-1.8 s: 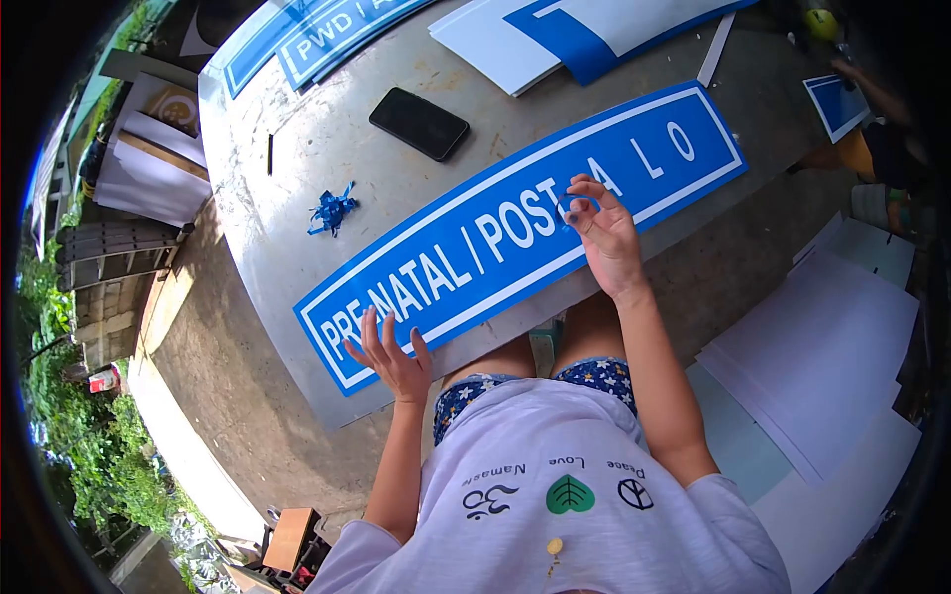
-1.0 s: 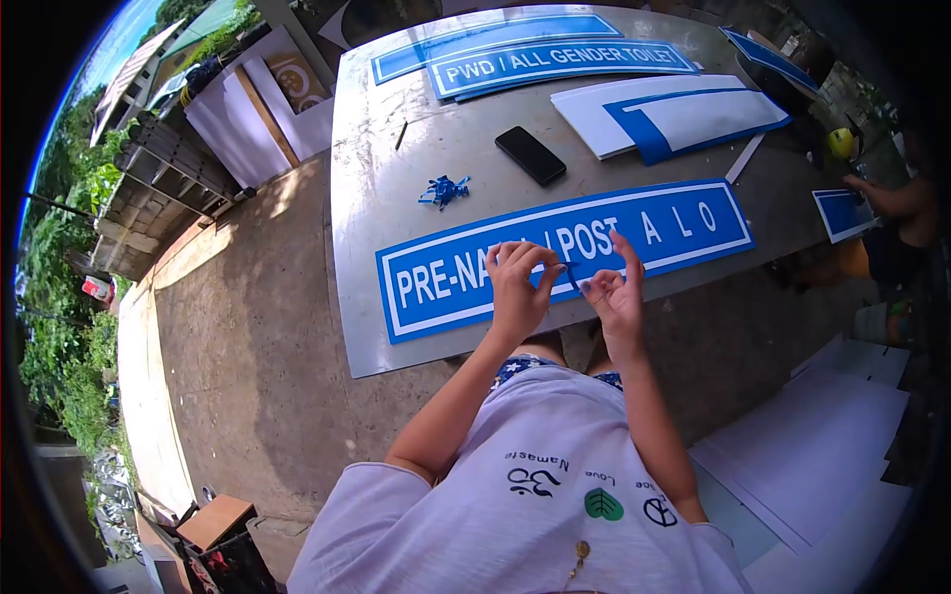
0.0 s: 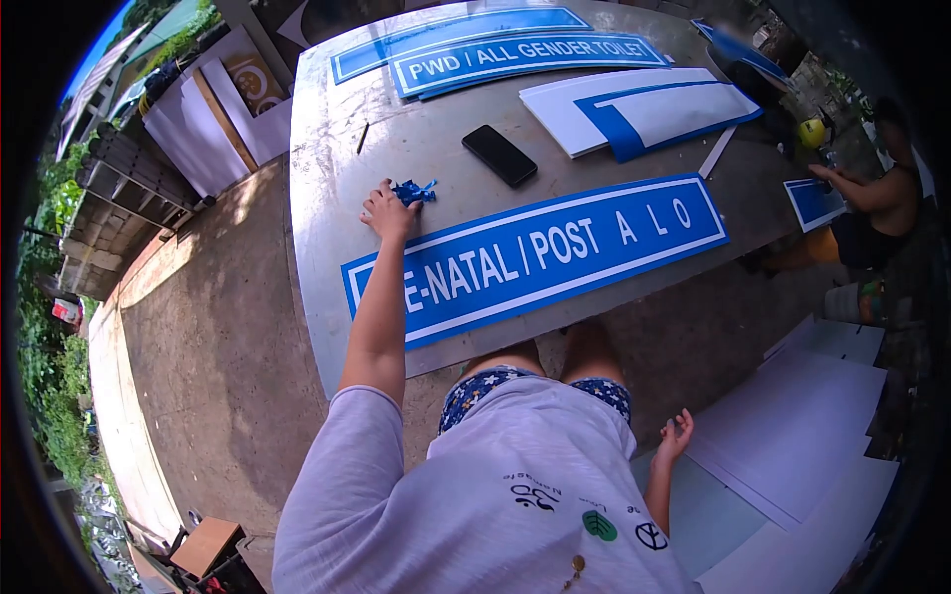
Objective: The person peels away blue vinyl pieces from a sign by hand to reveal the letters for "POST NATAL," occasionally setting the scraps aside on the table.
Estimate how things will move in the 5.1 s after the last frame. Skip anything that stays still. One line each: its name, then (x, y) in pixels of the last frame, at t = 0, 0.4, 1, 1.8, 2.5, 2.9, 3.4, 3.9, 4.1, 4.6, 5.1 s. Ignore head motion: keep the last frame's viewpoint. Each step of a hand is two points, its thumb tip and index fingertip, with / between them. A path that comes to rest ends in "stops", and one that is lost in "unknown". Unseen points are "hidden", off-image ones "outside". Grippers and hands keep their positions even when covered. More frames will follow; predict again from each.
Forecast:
left hand: (417, 203)/(389, 183) (410, 191)/(371, 174) (520, 259)/(512, 225) (580, 277)/(571, 237) (606, 289)/(608, 259) (605, 291)/(608, 261) (606, 291)/(608, 261) (608, 288)/(609, 261) (607, 288)/(610, 260) (602, 285)/(606, 256) (596, 297)/(599, 267)
right hand: (669, 420)/(685, 408) (634, 444)/(640, 433) (618, 422)/(615, 420) (598, 446)/(597, 443) (610, 424)/(606, 422) (606, 429)/(603, 428) (602, 434)/(602, 434) (610, 423)/(609, 424) (613, 422)/(612, 422) (649, 372)/(653, 367) (622, 232)/(628, 219)

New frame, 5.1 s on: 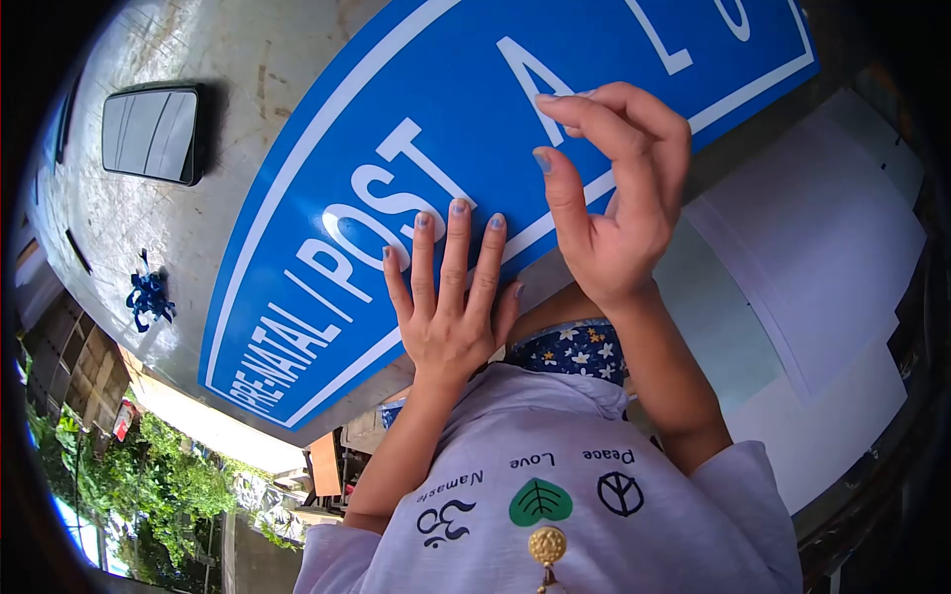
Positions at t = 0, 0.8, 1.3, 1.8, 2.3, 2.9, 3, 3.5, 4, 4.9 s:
left hand: (508, 278)/(496, 219) (522, 282)/(508, 226) (517, 281)/(506, 225) (514, 279)/(503, 222) (429, 330)/(367, 234) unknown
right hand: (537, 141)/(548, 105) (485, 78)/(476, 65) (495, 84)/(478, 66) (495, 73)/(472, 54) (636, 30)/outside unknown

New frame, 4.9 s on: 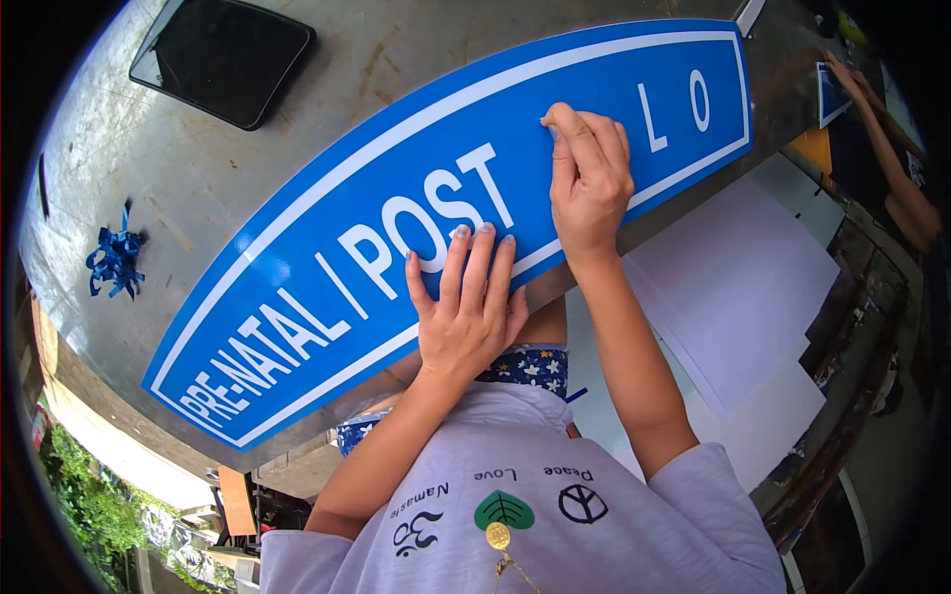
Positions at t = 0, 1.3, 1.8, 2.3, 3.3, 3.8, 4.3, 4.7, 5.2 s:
blue vinyl letter N strip: hidden hidden hidden (552, 136) (587, 192) (586, 188) (559, 178) (563, 171) (563, 164)
right hand: (557, 129)/(549, 107) (553, 127)/(561, 119) (543, 113)/(552, 115) (576, 125)/(577, 115) (597, 185)/(598, 183) (596, 178)/(593, 171) (633, 177)/(632, 163) (575, 192)/(578, 184) (572, 180)/(575, 179)

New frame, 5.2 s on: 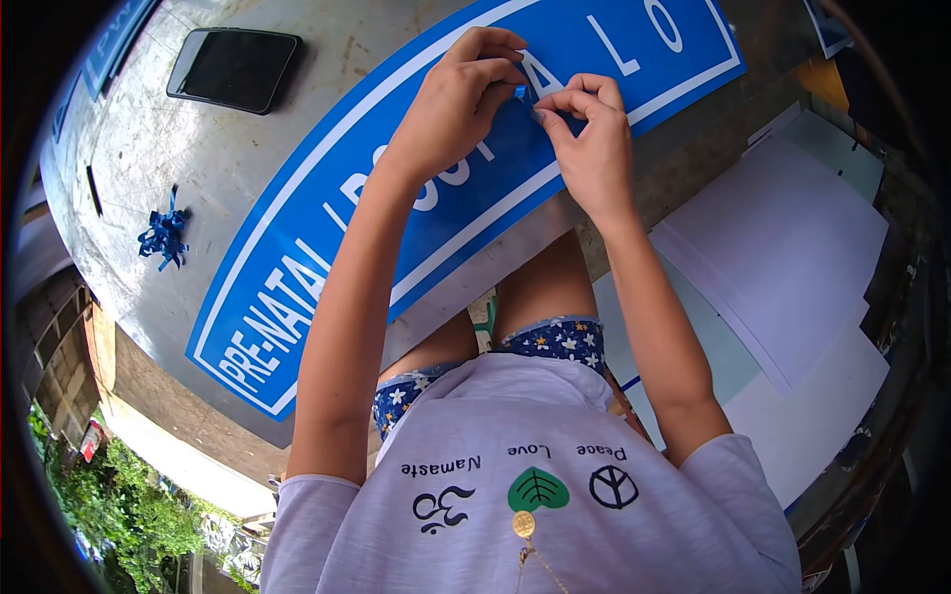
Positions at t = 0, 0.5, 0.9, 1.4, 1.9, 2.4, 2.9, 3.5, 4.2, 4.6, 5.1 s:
blue vinyl letter N strip: (520, 92) (520, 91) (518, 92) (526, 79) (490, 77) (465, 74) (497, 117) (506, 114) (501, 113) (497, 114) (497, 95)
left hand: (514, 81)/(523, 78) (512, 81)/(524, 79) (508, 81)/(519, 77) (505, 112)/(523, 78) (492, 85)/(487, 70) (474, 74)/(467, 65) (495, 132)/(490, 118) (479, 209)/(476, 181) (499, 157)/(462, 93) (498, 157)/(460, 93) (500, 152)/(456, 86)
right hand: (542, 110)/(544, 109) (545, 117)/(546, 113) (537, 118)/(543, 115) (531, 89)/(531, 89) (545, 96)/(537, 83) (534, 124)/(514, 98) (517, 99)/(517, 92) (505, 88)/(518, 86) (506, 89)/(503, 85) (504, 88)/(500, 83) (473, 91)/(496, 70)

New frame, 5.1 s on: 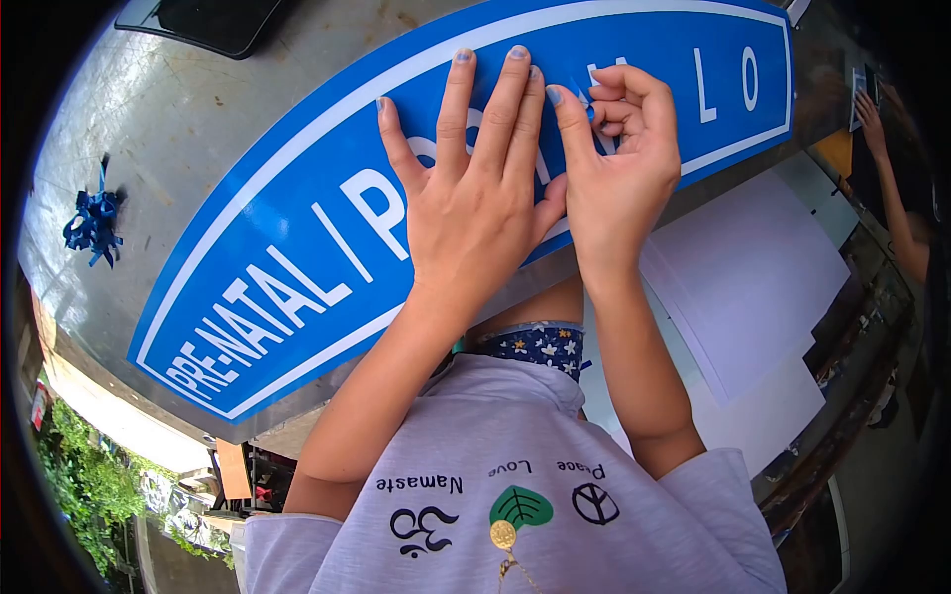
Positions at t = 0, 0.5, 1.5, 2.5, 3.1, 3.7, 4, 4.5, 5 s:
blue vinyl letter N strip: (590, 113) (588, 119) (584, 131) (621, 218) (660, 258) (600, 428) (539, 480) (512, 475) (69, 302)
left hand: (557, 173)/(537, 79) (560, 173)/(533, 82) (562, 172)/(537, 80) (562, 164)/(538, 78) (553, 161)/(544, 83) (587, 439)/(598, 434) (534, 483)/(538, 485) (477, 475)/(482, 479) (83, 298)/(50, 291)
right hand: (557, 93)/(597, 80) (581, 90)/(581, 88) (599, 118)/(595, 111) (628, 218)/(622, 198) (673, 256)/(669, 233) (627, 418)/(612, 412) (563, 468)/(537, 462) (548, 473)/(518, 467) (559, 419)/(547, 418)

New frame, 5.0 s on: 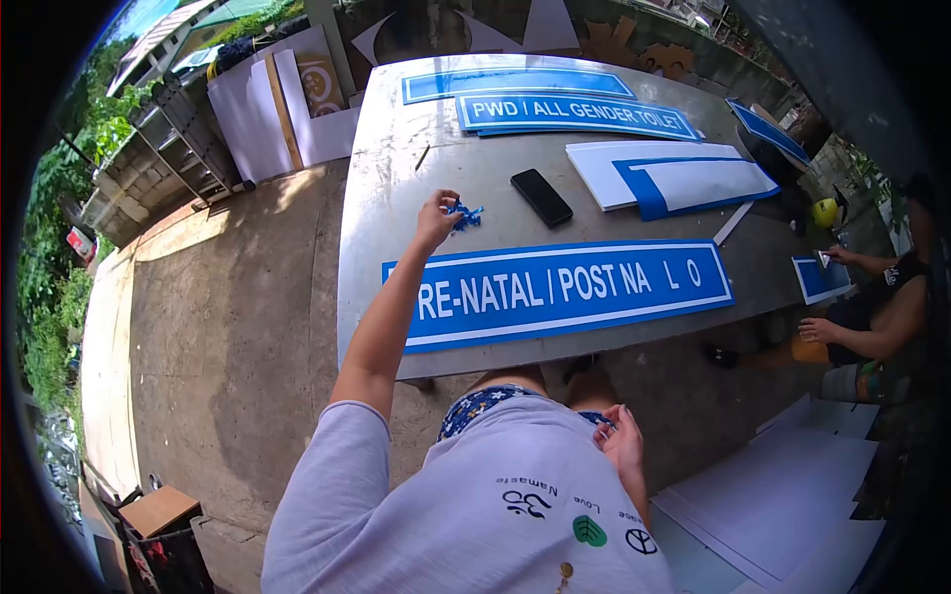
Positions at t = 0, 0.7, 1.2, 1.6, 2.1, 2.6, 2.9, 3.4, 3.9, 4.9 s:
left hand: (461, 214)/(456, 196) (453, 220)/(432, 194) (468, 216)/(442, 197) (555, 394)/(564, 390) (552, 403)/(564, 393) (534, 399)/(553, 397) (531, 398)/(556, 384) (556, 390)/(572, 383) (557, 382)/(561, 377) (518, 390)/(534, 379)
right hand: (623, 406)/(616, 410) (612, 407)/(613, 406) (620, 409)/(620, 408) (613, 395)/(613, 396) stops

